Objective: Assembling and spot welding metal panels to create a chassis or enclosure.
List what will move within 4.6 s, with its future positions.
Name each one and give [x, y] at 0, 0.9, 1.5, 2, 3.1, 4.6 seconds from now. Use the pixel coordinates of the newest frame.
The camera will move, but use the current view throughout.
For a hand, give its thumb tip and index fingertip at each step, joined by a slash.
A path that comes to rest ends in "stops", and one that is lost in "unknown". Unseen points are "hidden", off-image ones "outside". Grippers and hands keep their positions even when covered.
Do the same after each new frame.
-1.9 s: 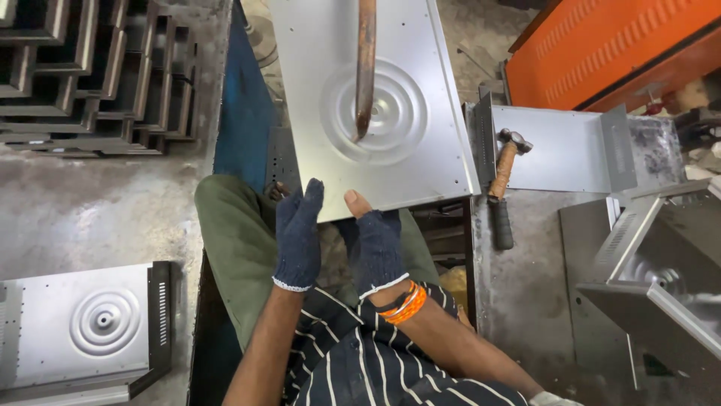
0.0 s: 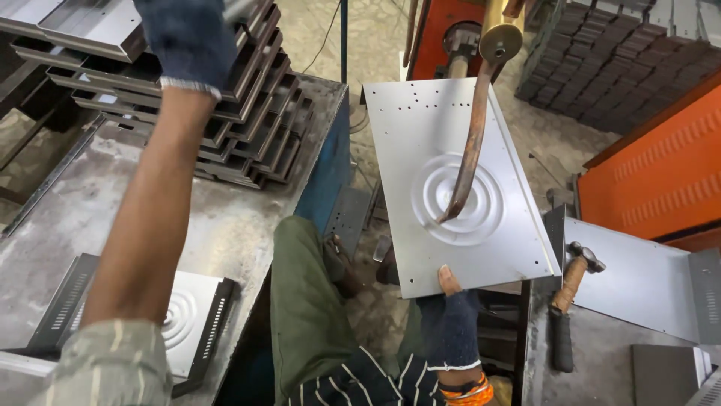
metal chassis panel with embossed rings: [456, 180] [452, 180] [459, 175] [459, 175] [450, 177] [438, 172]
narrow flanged metal side panel: [234, 11] [297, 154] [255, 199] [260, 219] [328, 236] [356, 189]
left hand: [218, 9]/[212, 6] [294, 210]/[293, 211] [254, 215]/[251, 198] [260, 203]/[277, 192] [281, 211]/[302, 215] [341, 176]/[374, 183]
right hand: [441, 272]/[454, 250] [445, 267]/[452, 242] [451, 265]/[456, 241] [450, 261]/[456, 243] [449, 266]/[445, 241] [442, 276]/[439, 261]

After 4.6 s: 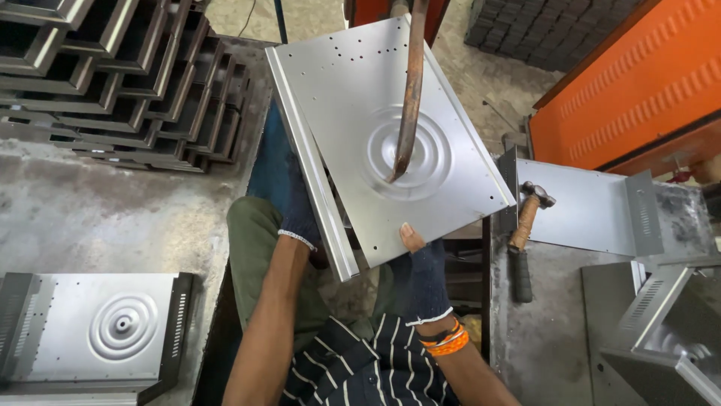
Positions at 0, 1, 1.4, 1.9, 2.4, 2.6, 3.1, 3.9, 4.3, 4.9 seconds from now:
metal chassis panel with embossed rings: [392, 138] [396, 135] [392, 133] [391, 133] [394, 135] [391, 136] [396, 132] [412, 129] [455, 99] [467, 87]
narrow flanged metal side panel: [312, 167] [310, 163] [306, 160] [306, 152] [309, 155] [307, 155] [315, 149] [327, 138] [370, 104] [383, 90]
left hand: [293, 155]/[330, 158] [291, 157]/[318, 162] [290, 152]/[316, 155] [292, 144]/[327, 133] [297, 157]/[332, 149] [326, 196]/[314, 169] [351, 197]/[314, 157] [358, 183]/[343, 140] [392, 143]/[378, 98] [403, 128]/[386, 86]
right hand: [409, 242]/[405, 228] [407, 228]/[403, 216] [402, 228]/[401, 218] [396, 229]/[397, 217] [401, 228]/[402, 211] [400, 230]/[403, 210] [406, 241]/[405, 227] [550, 190]/[504, 162] [545, 168]/[516, 154] [526, 159]/[518, 145]

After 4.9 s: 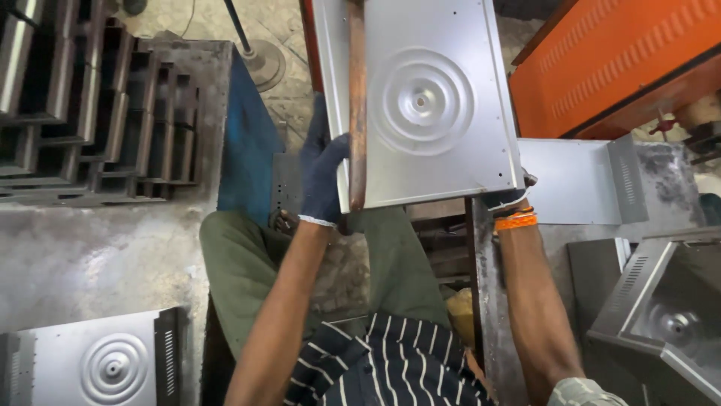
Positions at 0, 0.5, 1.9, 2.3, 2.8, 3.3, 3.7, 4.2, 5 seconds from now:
metal chassis panel with embossed rings: [417, 81] [384, 121] [355, 136] [430, 137] [437, 124] [432, 119] [441, 104] [454, 107] [417, 119]
narrow flanged metal side panel: [330, 96] [300, 143] [339, 226] [423, 225] [435, 212] [441, 207] [454, 192] [464, 195] [421, 207]
left hand: [345, 140]/[324, 95] [343, 202]/[325, 154] [194, 167]/[199, 149] [317, 168]/[304, 133] [323, 166]/[305, 132] [321, 172]/[306, 138] [377, 209]/[316, 140] [388, 212]/[329, 149] [342, 224]/[286, 150]
right hand: [494, 145]/[485, 130] [503, 154]/[485, 141] [461, 180]/[457, 165] [545, 175]/[533, 168] [552, 150]/[538, 143] [556, 141]/[539, 130] [568, 110]/[550, 99] [578, 113]/[554, 100] [538, 132]/[522, 124]

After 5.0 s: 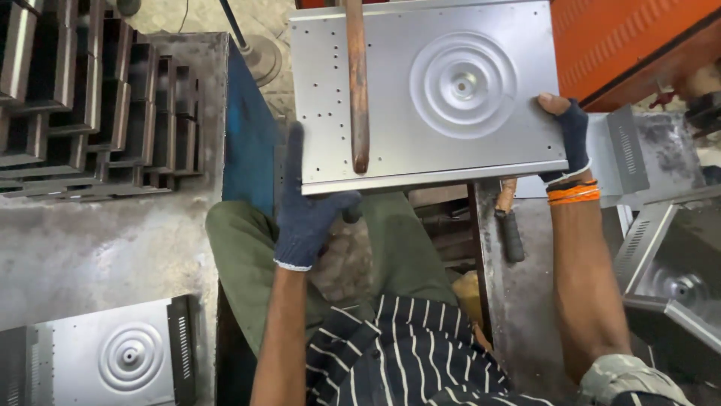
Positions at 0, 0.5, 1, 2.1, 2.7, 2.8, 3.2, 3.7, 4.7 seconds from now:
metal chassis panel with embossed rings: [426, 92] [377, 102] [351, 107] [284, 121] [412, 125] [407, 130] [408, 162] [392, 203] [392, 165]
narrow flanged metal side panel: [434, 180] [387, 188] [355, 195] [288, 210] [409, 202] [390, 207] [333, 196] [321, 184] [318, 179]
ball-peen hammer with wooden handle: [507, 192] [507, 192] [507, 192] [507, 192] [507, 192] [507, 192] [507, 192] [507, 192] [526, 149]
left hand: [358, 200]/[299, 130] [312, 196]/[266, 143] [278, 211]/[214, 154] [202, 213]/[152, 165] [290, 182]/[304, 165] [291, 164]/[297, 154] [313, 157]/[303, 149] [327, 139]/[324, 134] [309, 146]/[310, 144]
right hand: [546, 101]/[529, 94] [497, 109]/[487, 107] [467, 120]/[438, 115] [394, 128]/[383, 113] [503, 156]/[489, 151] [482, 169]/[483, 153] [425, 166]/[389, 169] [439, 98]/[450, 70] [514, 175]/[524, 180]

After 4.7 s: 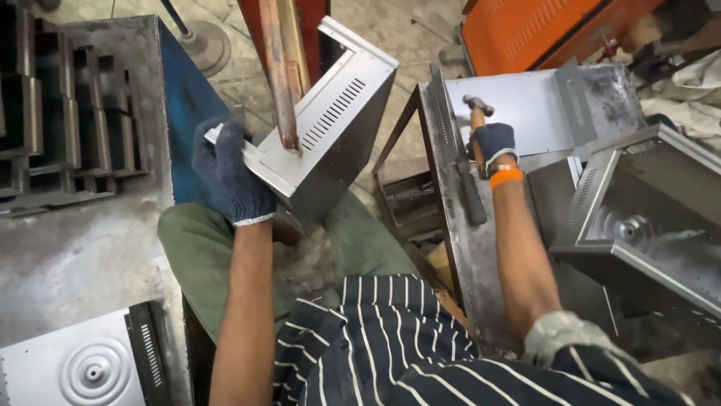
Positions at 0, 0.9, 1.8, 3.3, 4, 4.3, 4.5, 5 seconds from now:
metal chassis panel with embossed rings: [332, 147] [332, 144] [357, 139] [346, 189] [345, 173] [351, 176] stops
narrow flanged metal side panel: [254, 167] [266, 177] [274, 171] [270, 169] [276, 180] [282, 185] stops
ball-peen hammer with wooden handle: [478, 122] [285, 293] [352, 219] [458, 163] stops
left hand: [239, 132]/[240, 130] [233, 137]/[237, 135] [240, 131]/[242, 128] [257, 124]/[264, 118] [259, 117]/[268, 117] [263, 124]/[269, 127] [260, 126]/[267, 126] [266, 130]/[274, 132]
right hand: [471, 149]/[480, 154] [300, 304]/[298, 260] [349, 246]/[359, 224] [322, 123]/[345, 135] [315, 117]/[355, 134] [320, 120]/[356, 133] stops

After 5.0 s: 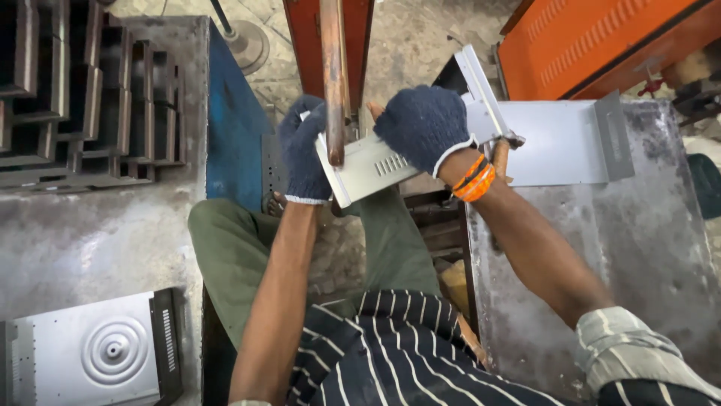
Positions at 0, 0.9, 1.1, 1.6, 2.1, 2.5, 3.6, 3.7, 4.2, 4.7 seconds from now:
metal chassis panel with embossed rings: [394, 164] [390, 147] [389, 146] [398, 181] [367, 278] [236, 235] [273, 154] stops
narrow flanged metal side panel: [330, 167] [319, 140] [320, 140] [322, 179] [357, 211] [371, 222] [363, 158] stops
left hand: [322, 113]/[328, 116] [307, 87]/[314, 83] [306, 88]/[312, 87] [301, 128]/[308, 127] [240, 215]/[244, 213] [304, 168]/[307, 204] [329, 97]/[307, 114] stops
right hand: [373, 110]/[403, 126] [359, 83]/[393, 97] [361, 88]/[393, 102] [371, 125]/[405, 141] [481, 143]/[462, 171] [443, 169]/[419, 149] [372, 93]/[367, 105] [361, 98]/[355, 91] [372, 88]/[369, 115] [372, 87]/[370, 113]

